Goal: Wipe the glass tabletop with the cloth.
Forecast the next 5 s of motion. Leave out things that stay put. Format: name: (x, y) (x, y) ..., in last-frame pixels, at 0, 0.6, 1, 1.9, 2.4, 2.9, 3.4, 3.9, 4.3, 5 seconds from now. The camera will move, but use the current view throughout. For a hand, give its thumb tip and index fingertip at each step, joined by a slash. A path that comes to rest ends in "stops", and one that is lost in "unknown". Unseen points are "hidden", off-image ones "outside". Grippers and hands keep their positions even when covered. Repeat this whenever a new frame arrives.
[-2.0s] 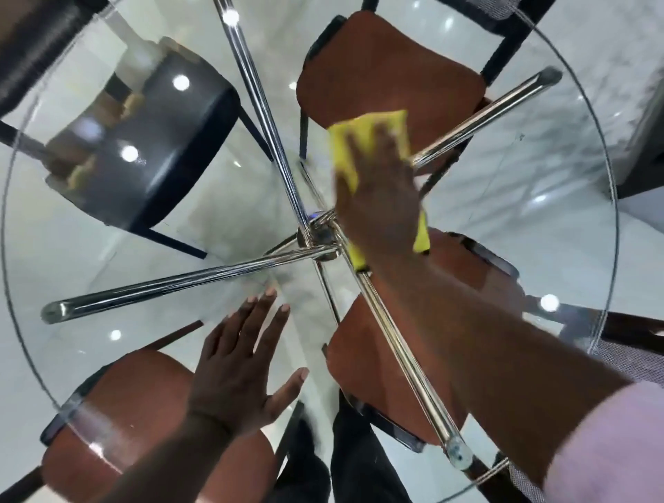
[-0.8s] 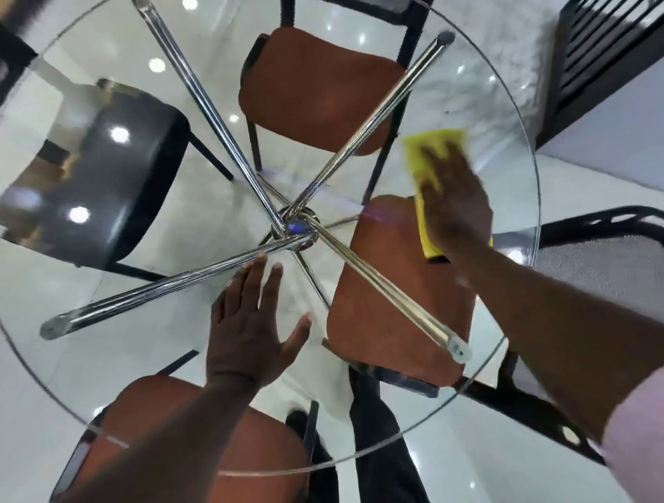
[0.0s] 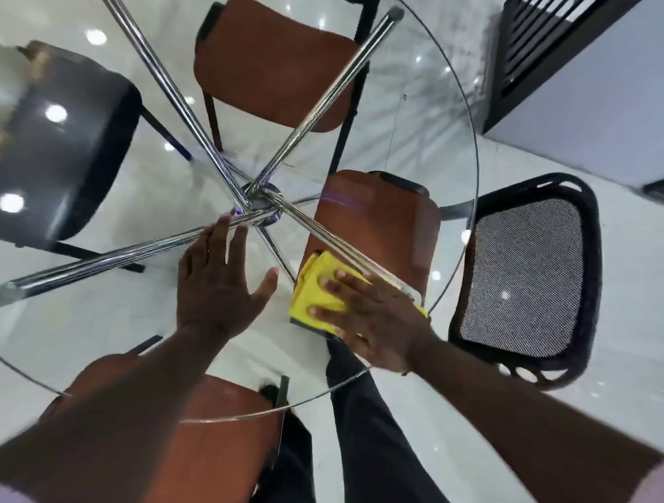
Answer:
yellow cleaning cloth: (351, 306) (405, 128) (347, 63) (298, 35) (407, 21) outside (428, 92) (462, 114) (408, 77) (454, 157)
left hand: (270, 267)/(236, 226) (315, 143)/(291, 103) (313, 148)/(288, 108) (315, 144)/(288, 107) (316, 145)/(290, 104) (314, 146)/(288, 106) (317, 146)/(296, 105) (328, 162)/(328, 123) (326, 161)/(317, 118) (328, 160)/(319, 116)
right hand: (351, 314)/(327, 294) (404, 105)/(396, 85) (344, 76)/(322, 52) (300, 56)/(267, 36) (374, 17)/outside outside (407, 100)/(402, 75) (442, 107)/(444, 77) (400, 77)/(386, 50) (423, 169)/(421, 142)

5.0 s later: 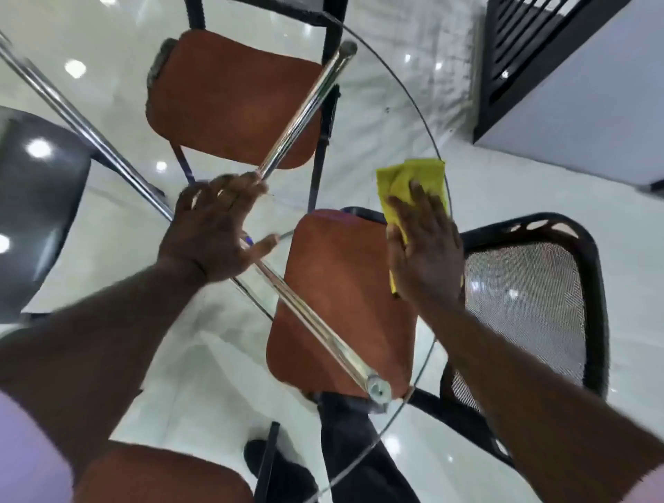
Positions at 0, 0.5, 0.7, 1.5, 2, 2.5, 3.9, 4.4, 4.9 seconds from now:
yellow cleaning cloth: (419, 223) (322, 216) (203, 267) (7, 119) outside outside outside (214, 334) (378, 210)
left hand: (272, 234)/(259, 184) (100, 344)/(62, 294) (91, 345)/(52, 296) (15, 332)/outside outside outside outside (89, 501)/(73, 451) (224, 357)/(192, 301)
right hand: (383, 238)/(379, 207) (288, 217)/(286, 181) (215, 285)/(180, 286) outside outside outside outside (186, 385)/(166, 343) (342, 207)/(354, 159)

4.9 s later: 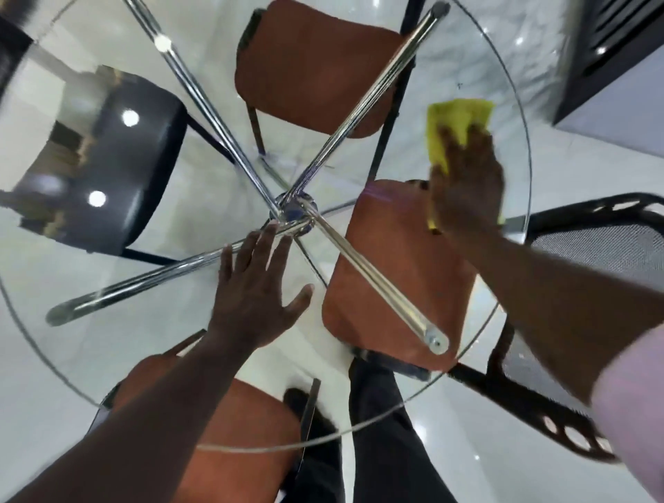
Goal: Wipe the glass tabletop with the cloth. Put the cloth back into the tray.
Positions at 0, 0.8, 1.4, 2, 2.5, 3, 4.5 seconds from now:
yellow cleaning cloth: (463, 164) (324, 53) outside (95, 42) (60, 247) (296, 390) hidden
left hand: (305, 287)/(282, 237) (246, 88)/(218, 55) (181, 80)/(143, 48) (134, 154)/(102, 137) (74, 351)/(68, 341) (110, 480)/(113, 469) unknown
right hand: (431, 156)/(443, 115) (316, 73)/(299, 43) outside (83, 59)/(59, 34) (68, 285)/(35, 266) (300, 398)/(275, 367) unknown

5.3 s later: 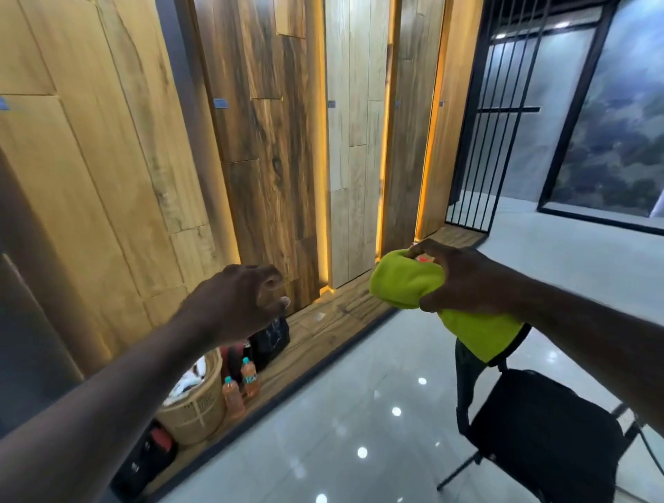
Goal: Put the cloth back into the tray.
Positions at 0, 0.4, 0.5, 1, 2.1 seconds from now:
yellow cleaning cloth: (448, 301) (432, 232) (445, 228) (496, 212) (477, 201)
left hand: (291, 299)/(286, 278) (341, 214)/(337, 213) (361, 208)/(360, 204) (422, 194)/(423, 190) (439, 194)/(435, 195)
right hand: (414, 306)/(407, 252) (415, 228)/(421, 208) (427, 225)/(436, 207) (479, 209)/(492, 195) (467, 198)/(474, 200)

